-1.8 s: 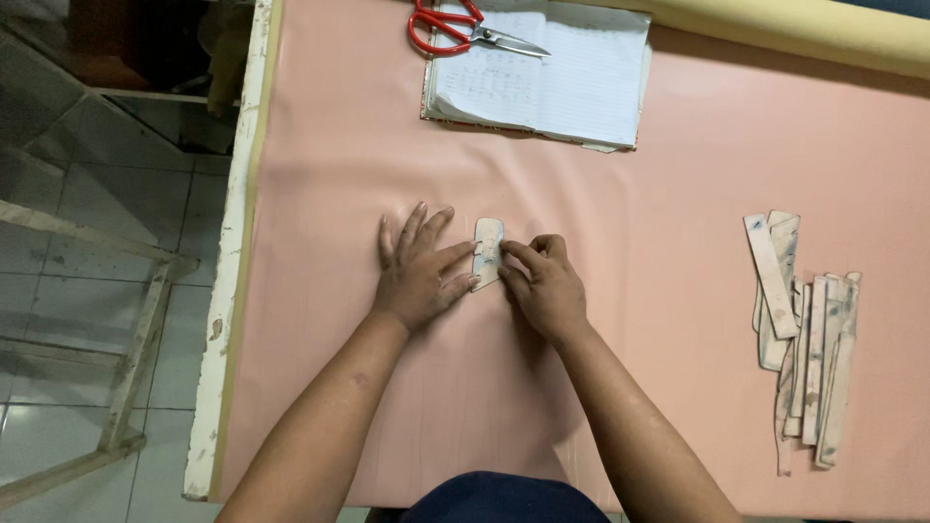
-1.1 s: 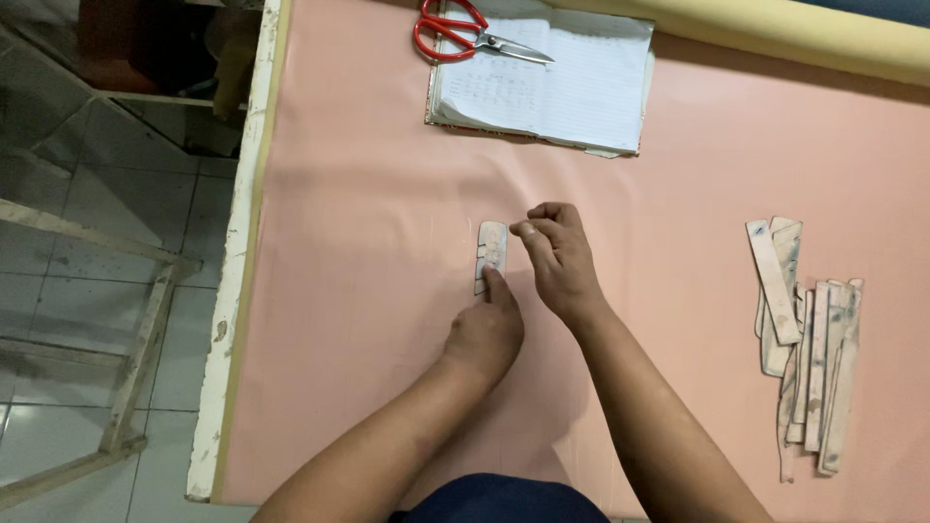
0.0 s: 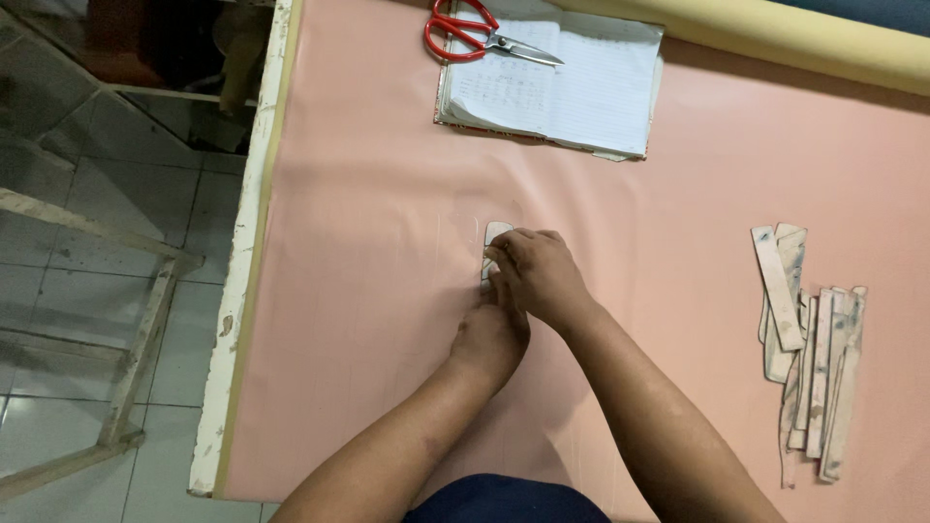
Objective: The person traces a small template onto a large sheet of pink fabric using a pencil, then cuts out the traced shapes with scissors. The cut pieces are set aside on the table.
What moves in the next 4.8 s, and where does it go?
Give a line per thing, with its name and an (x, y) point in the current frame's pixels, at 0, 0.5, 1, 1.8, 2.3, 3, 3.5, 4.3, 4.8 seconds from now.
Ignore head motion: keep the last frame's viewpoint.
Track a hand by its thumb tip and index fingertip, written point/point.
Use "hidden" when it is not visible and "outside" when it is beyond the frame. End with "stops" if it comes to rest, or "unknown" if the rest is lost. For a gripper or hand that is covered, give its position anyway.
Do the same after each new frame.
small notched cardboard template: (496, 251) (496, 252) (497, 250) (498, 255) (499, 255) (498, 255) (508, 260) (532, 264) (532, 262)
thin metal tracing stylus: (488, 256) (493, 236) (493, 215) (518, 281) (494, 292) (517, 272) hidden hidden hidden
left hand: (501, 324)/(498, 278) (508, 305)/(503, 295) (495, 284)/(503, 280) (484, 283)/(489, 281) (480, 289)/(481, 287) (481, 287)/(482, 283) (492, 261)/(490, 248) (490, 284)/(516, 263) (491, 281)/(515, 261)
right hand: (491, 254)/(497, 254) (494, 227)/(501, 230) (496, 210)/(501, 212) (527, 278)/(530, 276) (506, 289)/(509, 285) (524, 259)/(520, 261) (516, 277)/(511, 269) (547, 283)/(549, 273) (546, 285)/(548, 271)

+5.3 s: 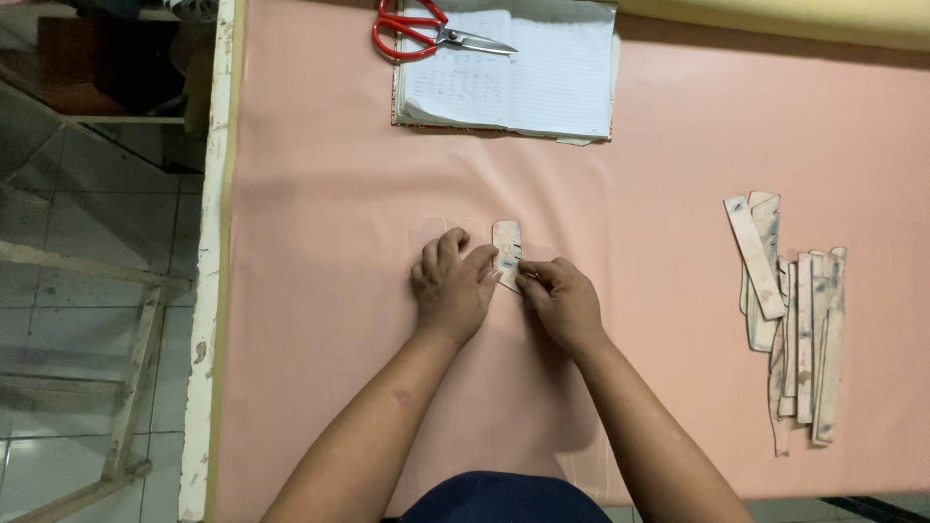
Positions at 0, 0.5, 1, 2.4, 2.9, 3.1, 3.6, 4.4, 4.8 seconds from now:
thin metal tracing stylus: hidden hidden hidden (527, 247) (528, 276) (528, 282) (527, 296) (518, 266) hidden
left hand: (497, 276)/(493, 254) (510, 291)/(508, 270) (507, 311)/(507, 266) (498, 277)/(509, 271) (496, 273)/(502, 268) (495, 275)/(498, 268) (490, 274)/(495, 272) (486, 277)/(492, 275) (484, 274)/(487, 248)
right hand: (523, 279)/(523, 266) (531, 260)/(528, 251) (495, 251)/(501, 256) (533, 251)/(535, 247) (537, 276)/(539, 274) (536, 284)/(537, 280) (538, 299)/(537, 295) (524, 269)/(527, 265) (515, 257)/(525, 242)

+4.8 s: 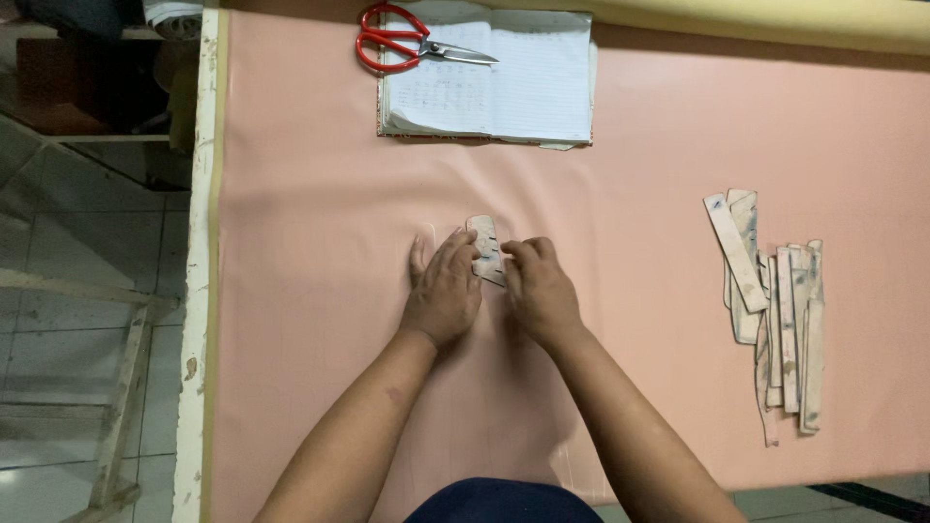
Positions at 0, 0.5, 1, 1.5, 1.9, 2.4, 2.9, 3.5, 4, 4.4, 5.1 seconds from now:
small notched cardboard template: (487, 250) (510, 248) (594, 253) (540, 257) (526, 259) stops
left hand: (474, 279)/(476, 253) (480, 278)/(472, 229) (495, 290)/(488, 248) (502, 299)/(498, 250) (494, 291)/(509, 257) (501, 282)/(514, 258) (517, 293)/(513, 260) (522, 297)/(526, 282) (538, 340)/(533, 318) (535, 338)/(531, 312) (538, 322)/(532, 283)
right hand: (503, 260)/(513, 246) (501, 268)/(535, 245) (583, 269)/(611, 253) (547, 275)/(559, 246) (540, 281)/(544, 250) (540, 280)/(541, 254) (545, 278)/(541, 255) (548, 272)/(542, 254) (525, 278)/(530, 281) (521, 277)/(526, 276) (527, 248)/(532, 246)

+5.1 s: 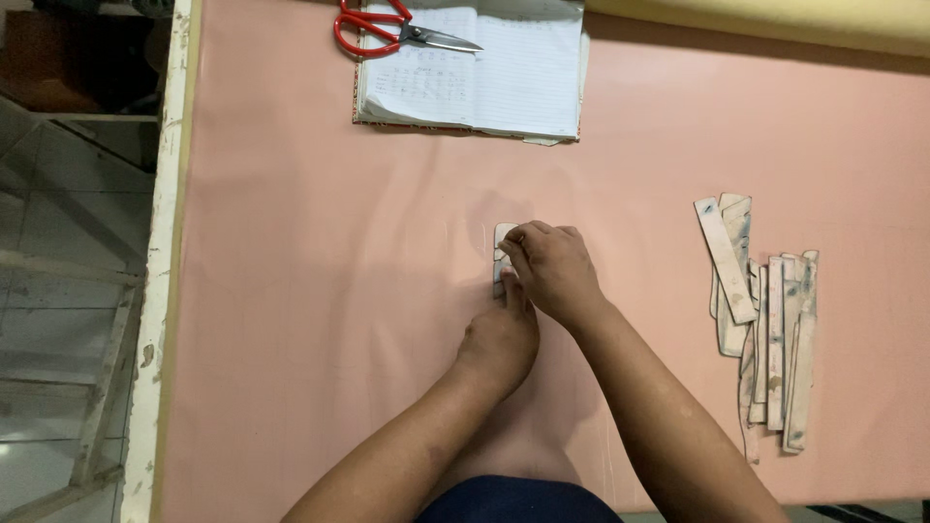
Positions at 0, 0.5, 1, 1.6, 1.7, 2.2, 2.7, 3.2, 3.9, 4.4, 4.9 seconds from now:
small notched cardboard template: (504, 256) (503, 253) (508, 247) (508, 257) (508, 257) (508, 258) (505, 258) (546, 250) (540, 259) stops
thin metal tracing stylus: (500, 248) (498, 238) (515, 221) (529, 282) (525, 282) (520, 267) hidden hidden hidden hidden hidden
left hand: (516, 323)/(511, 282) (512, 304)/(514, 296) (509, 288)/(512, 281) (495, 289)/(501, 281) (493, 290)/(500, 280) (493, 287)/(501, 260) (490, 292)/(496, 252) (492, 295)/(493, 254) (498, 289)/(525, 264) (494, 290)/(525, 264) (530, 278)/(527, 262)
right hand: (504, 247)/(510, 245) (502, 230)/(507, 233) (520, 214)/(524, 215) (537, 281)/(540, 280) (532, 285)/(535, 282) (534, 267)/(535, 264) (541, 254)/(535, 253) (543, 261)/(550, 250) (558, 287)/(556, 264) stops

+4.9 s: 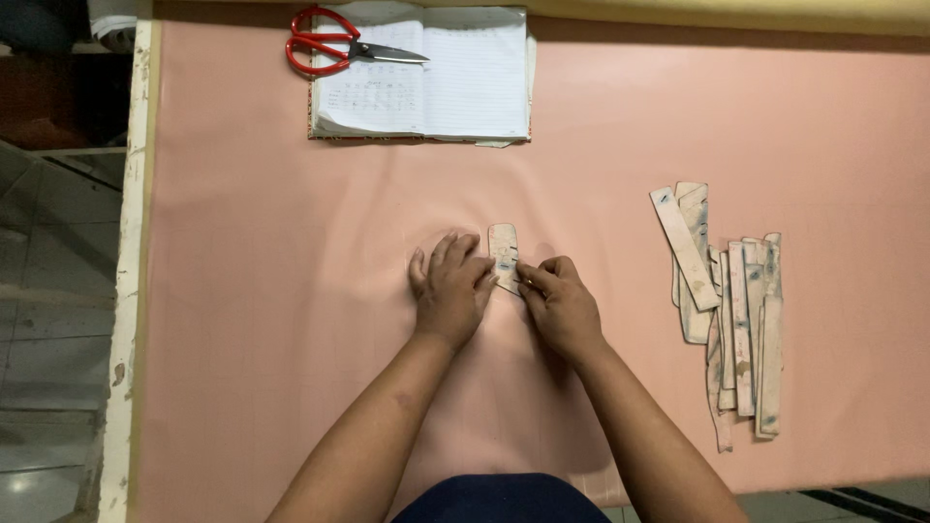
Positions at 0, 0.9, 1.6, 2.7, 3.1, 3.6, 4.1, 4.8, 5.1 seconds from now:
small notched cardboard template: (504, 259) (499, 250) (503, 250) (506, 257) (505, 259) (505, 258) (506, 260) (496, 249) (535, 241)
thin metal tracing stylus: hidden hidden (495, 225) (523, 263) (521, 282) (518, 296) (514, 267) hidden hidden
left hand: (494, 278)/(491, 263) (507, 315)/(508, 276) (510, 297)/(509, 264) (497, 285)/(506, 281) (493, 282)/(504, 276) (491, 278)/(493, 274) (486, 284)/(493, 276) (480, 280)/(486, 246) (477, 277)/(479, 235)
right hand: (522, 286)/(520, 264) (490, 257)/(497, 266) (501, 217)/(503, 217) (531, 266)/(533, 263) (533, 287)/(534, 282) (528, 298)/(528, 294) (527, 272)/(528, 266) (487, 273)/(521, 236) (521, 266)/(554, 235)

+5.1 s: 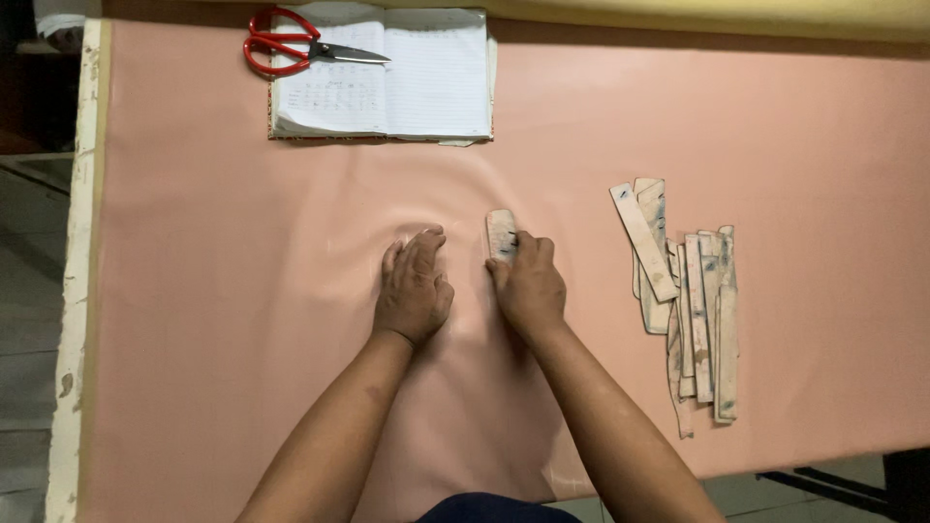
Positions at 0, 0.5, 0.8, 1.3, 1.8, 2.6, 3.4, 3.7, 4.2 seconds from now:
small notched cardboard template: (501, 238) (558, 254) (516, 256) (511, 259) (502, 255) stops
left hand: (443, 276)/(444, 233) (465, 286)/(462, 252) (463, 285)/(458, 256) (464, 289)/(487, 259) (462, 287)/(489, 259) (496, 288)/(490, 264) (521, 314)/(505, 273) (521, 327)/(516, 306) (524, 320)/(510, 277)
right hand: (488, 264)/(520, 233) (545, 274)/(576, 250) (511, 272)/(528, 248) (523, 284)/(526, 253) (514, 279)/(518, 248) (518, 272)/(516, 247) (533, 231)/(528, 229) (499, 270)/(501, 275) (500, 256)/(502, 256)

